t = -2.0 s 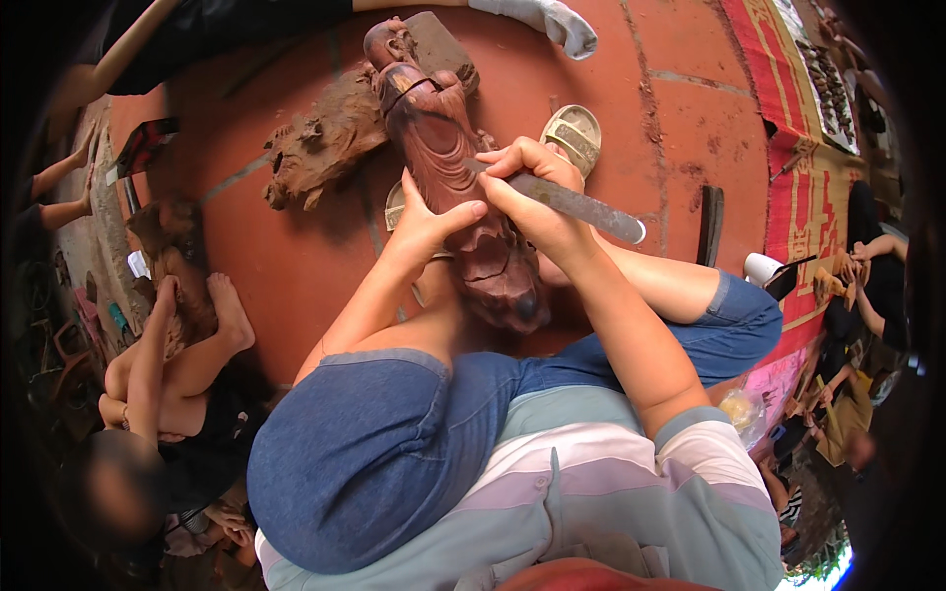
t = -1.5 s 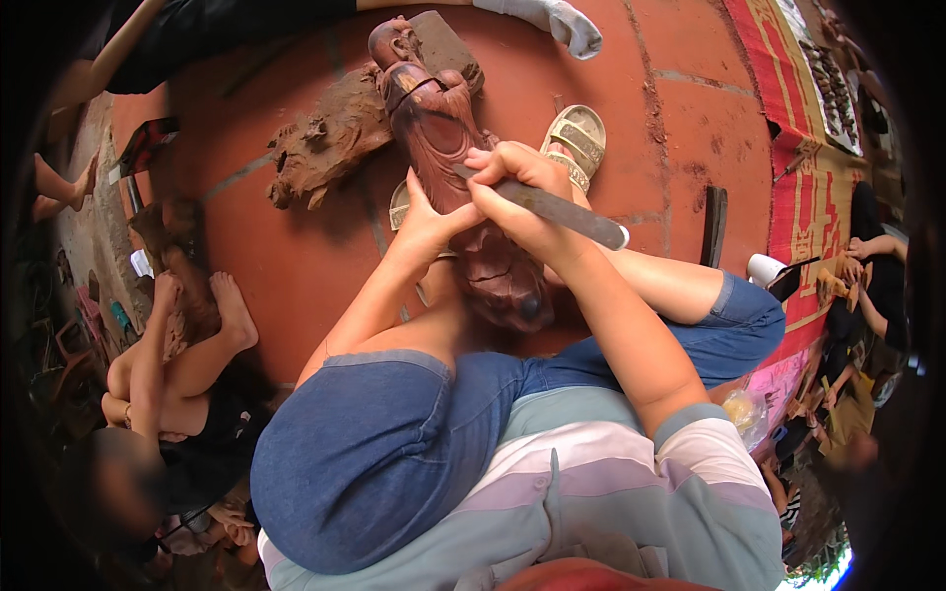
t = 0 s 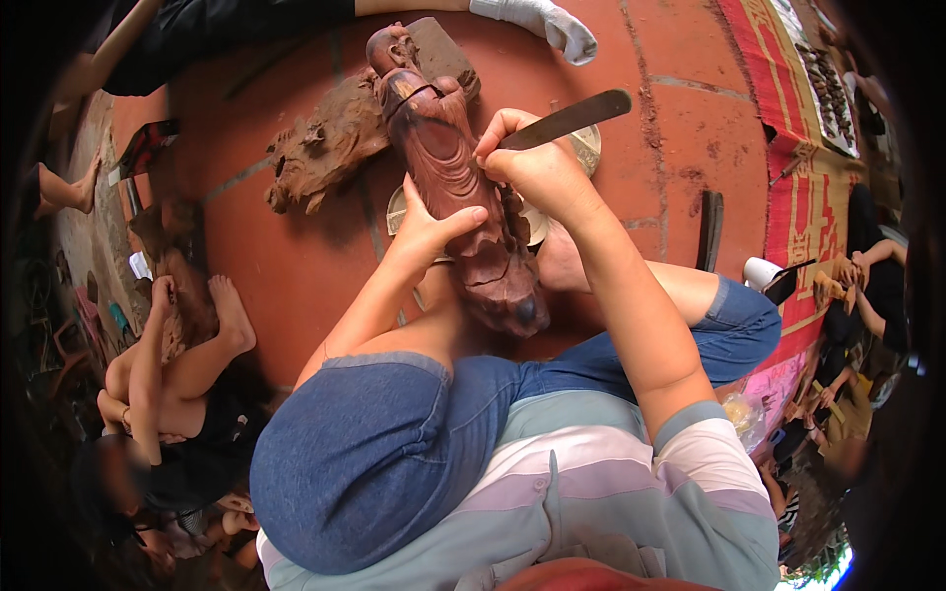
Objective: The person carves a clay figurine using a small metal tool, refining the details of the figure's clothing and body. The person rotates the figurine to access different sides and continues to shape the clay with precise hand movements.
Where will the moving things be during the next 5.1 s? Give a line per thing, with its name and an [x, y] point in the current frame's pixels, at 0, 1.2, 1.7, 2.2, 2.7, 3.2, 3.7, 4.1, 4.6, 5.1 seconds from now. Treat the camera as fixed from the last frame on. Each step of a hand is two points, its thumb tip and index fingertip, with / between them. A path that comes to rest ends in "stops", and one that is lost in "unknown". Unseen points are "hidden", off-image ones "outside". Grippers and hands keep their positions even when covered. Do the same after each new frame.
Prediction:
flat metal carving blade: [553, 127] [561, 141] [565, 128] [587, 169] [572, 160] [565, 142] stops
left hand: [484, 211]/[422, 165] [485, 211]/[426, 165] [483, 210]/[423, 165] [439, 160]/[406, 146] [488, 211]/[421, 161] stops
right hand: [483, 162]/[482, 157] [480, 160]/[490, 153] [485, 152]/[493, 145] [524, 157]/[530, 151] [499, 162]/[506, 157] [499, 160]/[510, 157] [498, 164]/[501, 161] [501, 158]/[505, 155] [499, 155]/[508, 152] [503, 146]/[512, 141]

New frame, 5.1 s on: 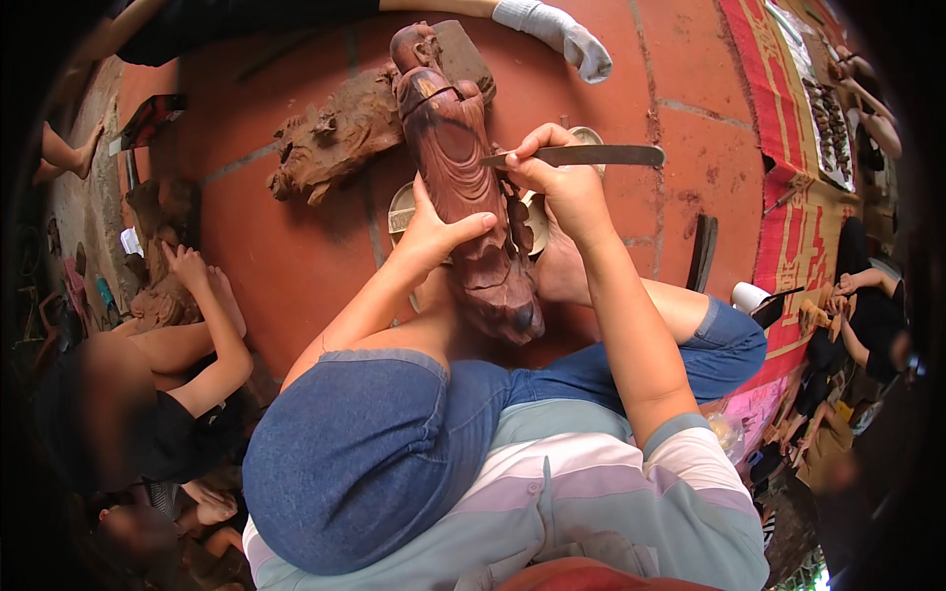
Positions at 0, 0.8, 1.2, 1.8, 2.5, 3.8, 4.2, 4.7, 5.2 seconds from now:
flat metal carving blade: [572, 155] [573, 183] [553, 188] [558, 174] [532, 205] [563, 185] [579, 156] [595, 144] [557, 237]
left hand: [497, 217]/[434, 166] [496, 218]/[438, 163] [496, 216]/[440, 165] [494, 215]/[434, 164] [500, 216]/[434, 162] [495, 216]/[439, 166] [497, 217]/[434, 168] [494, 219]/[430, 166] [454, 192]/[418, 162]
right hand: [515, 156]/[525, 152] [495, 170]/[503, 169] [486, 172]/[493, 172] [488, 168]/[496, 167] [472, 182]/[482, 177] [495, 181]/[499, 179] [504, 171]/[508, 166] [531, 144]/[530, 142] [498, 212]/[512, 207]

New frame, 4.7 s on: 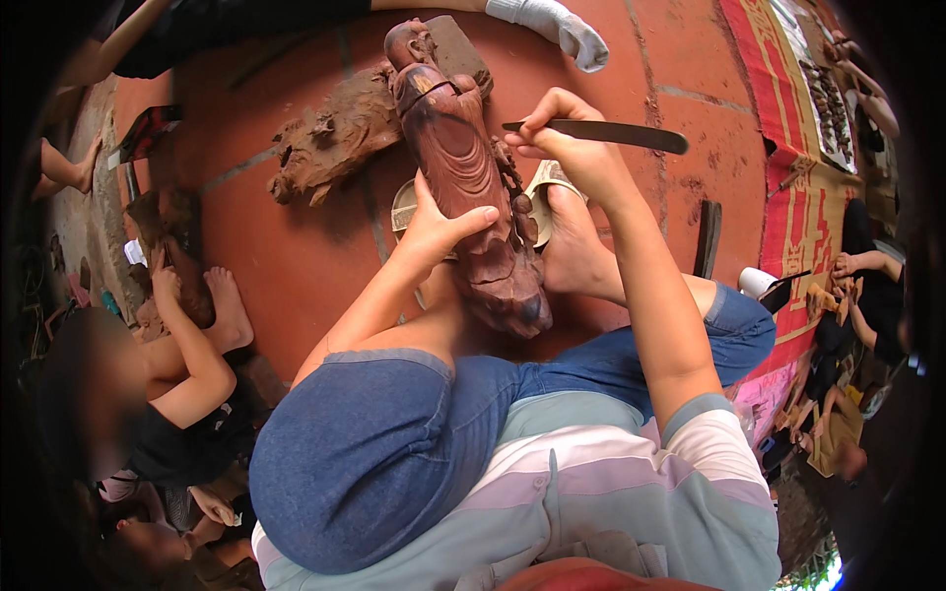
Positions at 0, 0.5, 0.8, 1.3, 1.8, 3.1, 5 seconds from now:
flat metal carving blade: [596, 131] [561, 226] [550, 234] [567, 214] [556, 214] [579, 172] [541, 167]
left hand: [498, 211]/[431, 161] [456, 185]/[418, 158] [496, 214]/[427, 159] [493, 213]/[420, 161] [496, 216]/[423, 168] [496, 215]/[433, 164] [482, 198]/[433, 153]
right hand: [531, 135]/[530, 132] [501, 204]/[514, 198] [493, 210]/[510, 212] [502, 201]/[512, 195] [499, 194]/[505, 192] [505, 174]/[512, 174] [480, 172]/[487, 171]

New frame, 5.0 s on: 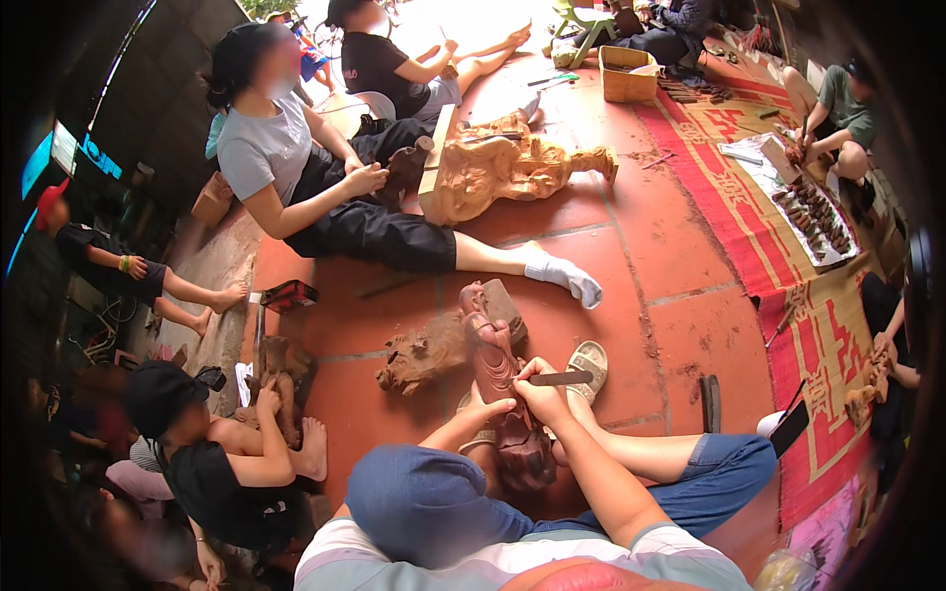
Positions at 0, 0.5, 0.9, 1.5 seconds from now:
left hand: [516, 401]/[492, 375] [518, 391]/[492, 353] [518, 395]/[494, 357] [516, 394]/[485, 356]

